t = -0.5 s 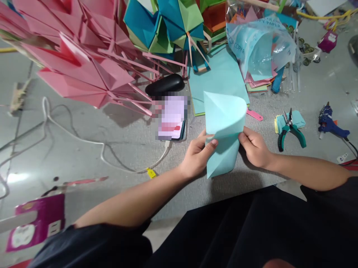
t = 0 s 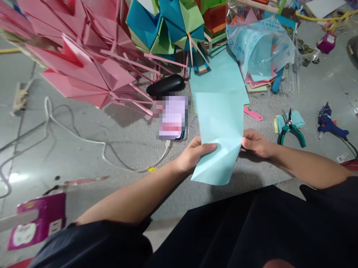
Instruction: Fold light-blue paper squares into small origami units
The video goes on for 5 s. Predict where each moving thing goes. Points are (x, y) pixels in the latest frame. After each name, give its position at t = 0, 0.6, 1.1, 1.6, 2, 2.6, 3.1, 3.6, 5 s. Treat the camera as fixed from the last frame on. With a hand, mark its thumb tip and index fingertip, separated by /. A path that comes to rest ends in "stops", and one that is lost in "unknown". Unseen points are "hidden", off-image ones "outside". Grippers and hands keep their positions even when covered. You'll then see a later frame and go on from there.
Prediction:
light-blue paper square: (219, 138) (216, 134) (219, 131) (220, 142) (225, 149) (226, 147) (231, 161) (229, 166) (240, 166)
left hand: (219, 145)/(222, 147) (221, 147)/(222, 139) (218, 137)/(208, 146) (214, 147)/(218, 154) (222, 154)/(219, 157) (217, 142)/(216, 153) (226, 150)/(216, 134) (221, 140)/(216, 151) (218, 149)/(216, 142)
right hand: (240, 142)/(238, 153) (236, 139)/(242, 144) (230, 142)/(243, 148) (234, 140)/(240, 130) (228, 171)/(225, 133) (239, 147)/(223, 137) (225, 147)/(236, 143) (223, 153)/(232, 146) (228, 151)/(236, 142)

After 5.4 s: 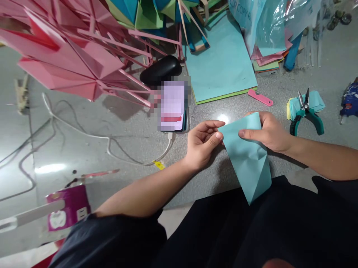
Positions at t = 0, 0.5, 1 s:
left hand: (225, 133)/(222, 127) (231, 131)/(220, 140) (228, 132)/(219, 139)
right hand: (232, 138)/(249, 132) (230, 137)/(249, 134) (230, 134)/(240, 136)

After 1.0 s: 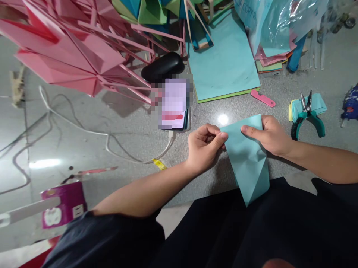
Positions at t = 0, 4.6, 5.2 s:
light-blue paper square: (248, 156) (246, 157) (242, 149)
left hand: (231, 132)/(221, 139) (228, 126)/(217, 132) (224, 123)/(217, 129)
right hand: (233, 135)/(242, 136) (229, 116)/(236, 97) (240, 103)/(258, 122)

